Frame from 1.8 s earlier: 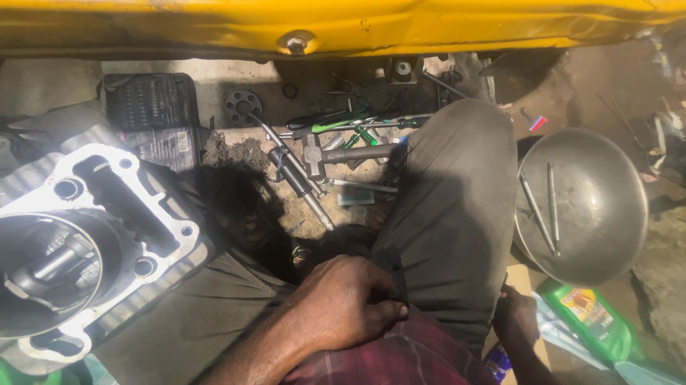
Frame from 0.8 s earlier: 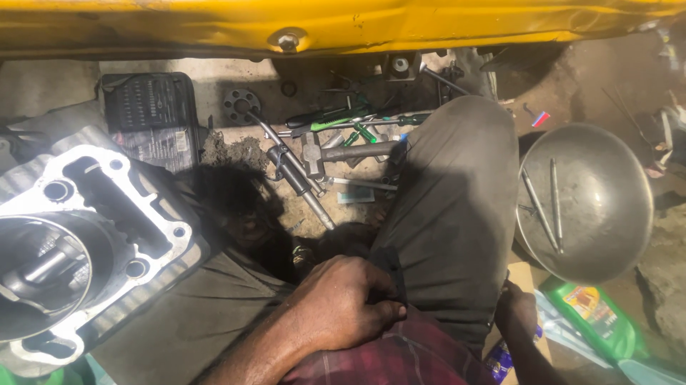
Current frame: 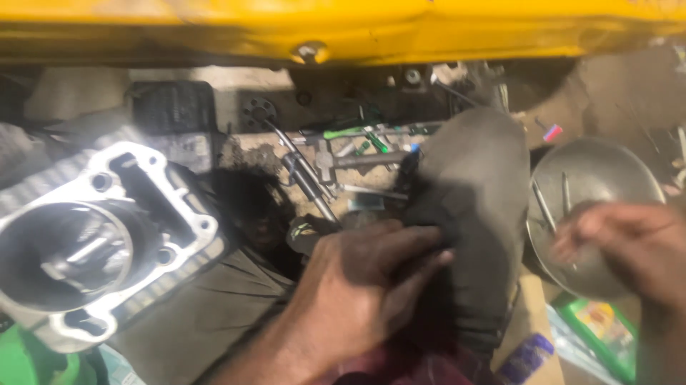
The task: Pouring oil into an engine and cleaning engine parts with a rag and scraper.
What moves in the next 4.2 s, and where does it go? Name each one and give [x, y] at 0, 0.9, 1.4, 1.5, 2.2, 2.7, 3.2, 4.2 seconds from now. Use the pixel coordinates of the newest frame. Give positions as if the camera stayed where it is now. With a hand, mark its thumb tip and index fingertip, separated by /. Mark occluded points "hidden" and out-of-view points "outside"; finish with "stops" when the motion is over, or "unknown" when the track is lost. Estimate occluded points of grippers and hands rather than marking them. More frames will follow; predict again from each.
finned aluminium cylinder block: [105, 244] [35, 280] [94, 229] [113, 282] [118, 220] [115, 239] [134, 251] [135, 272]
silver piston: [81, 255] hidden hidden hidden hidden hidden [108, 267] [119, 295]
dark grey rag: [427, 241] outside outside outside [138, 252] outside [199, 263] [178, 289]
left hand: [439, 270]/[434, 247] outside outside outside/[0, 231] outside outside outside outside
right hand: [580, 233]/[565, 239] [11, 369]/outside outside outside [149, 334]/[144, 322] outside [233, 260]/[259, 240] [237, 319]/[226, 315]

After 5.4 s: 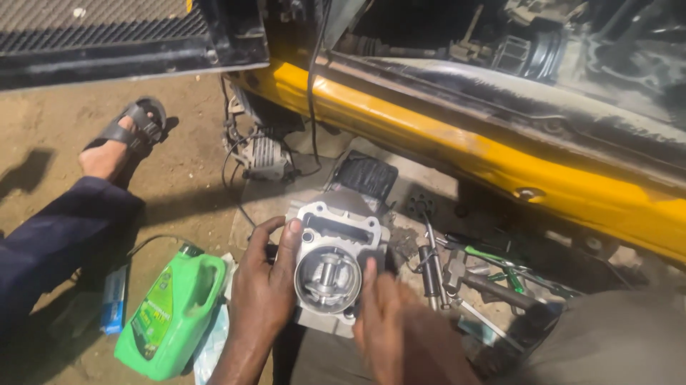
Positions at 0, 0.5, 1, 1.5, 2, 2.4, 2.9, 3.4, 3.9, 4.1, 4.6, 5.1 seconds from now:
finned aluminium cylinder block: [338, 265] [336, 266] [333, 265] [334, 265] [335, 270] [336, 271] [335, 271] [373, 286] [374, 290] [386, 279] [393, 280] [395, 276]
silver piston: [328, 278] [329, 277] [327, 276] [327, 280] [335, 281] [337, 278] [350, 281] hidden hidden hidden hidden hidden
dark grey rag: [384, 280] [394, 241] [385, 242] [376, 302] [378, 267] [461, 307] hidden hidden hidden hidden hidden hidden
left hand: [296, 230]/[285, 224] [293, 223]/[285, 221] [293, 225]/[285, 225] [300, 227]/[286, 221] [303, 229]/[289, 223] [298, 228]/[291, 226] [303, 253]/[297, 238] [345, 322]/[314, 272] [376, 329]/[330, 233] [401, 309]/[348, 196] [402, 294]/[357, 184] [402, 294]/[366, 196]
right hand: [364, 317]/[371, 283] [390, 284]/[375, 251] [405, 245]/[380, 213] [394, 318]/[373, 292] [384, 284]/[366, 265] [448, 293]/[447, 278] [357, 311]/[356, 299] [428, 332]/[416, 309] [393, 320]/[387, 306] [397, 319]/[395, 283] [403, 298]/[417, 228] [414, 301]/[413, 242]

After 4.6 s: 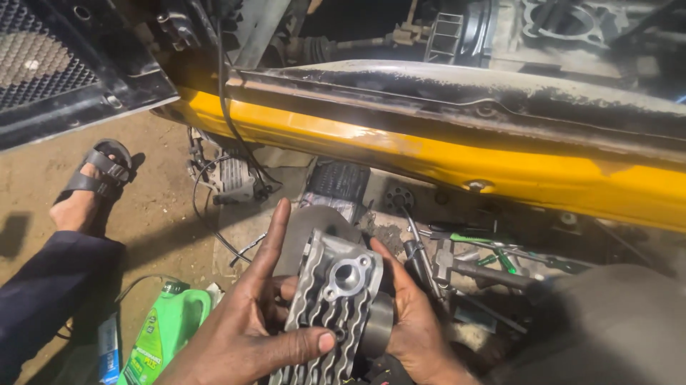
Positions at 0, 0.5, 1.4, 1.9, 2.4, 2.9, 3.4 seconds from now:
finned aluminium cylinder block: [334, 312] [340, 306] [299, 302] [263, 254] [337, 220] [345, 199] [341, 192]
silver piston: hidden hidden [487, 274] [489, 315] [561, 380] [577, 325] [557, 340]
left hand: [329, 338]/[282, 214] [336, 333]/[301, 222] [270, 328]/[238, 249] [261, 256]/[227, 216] [336, 201]/[318, 187] [355, 219]/[353, 202] [362, 287]/[351, 247]
right hand: [349, 330]/[370, 241] [369, 327]/[370, 256] [497, 293]/[509, 257] [529, 324]/[520, 299] outside/[603, 379] [598, 347]/[605, 307] outside/[545, 361]

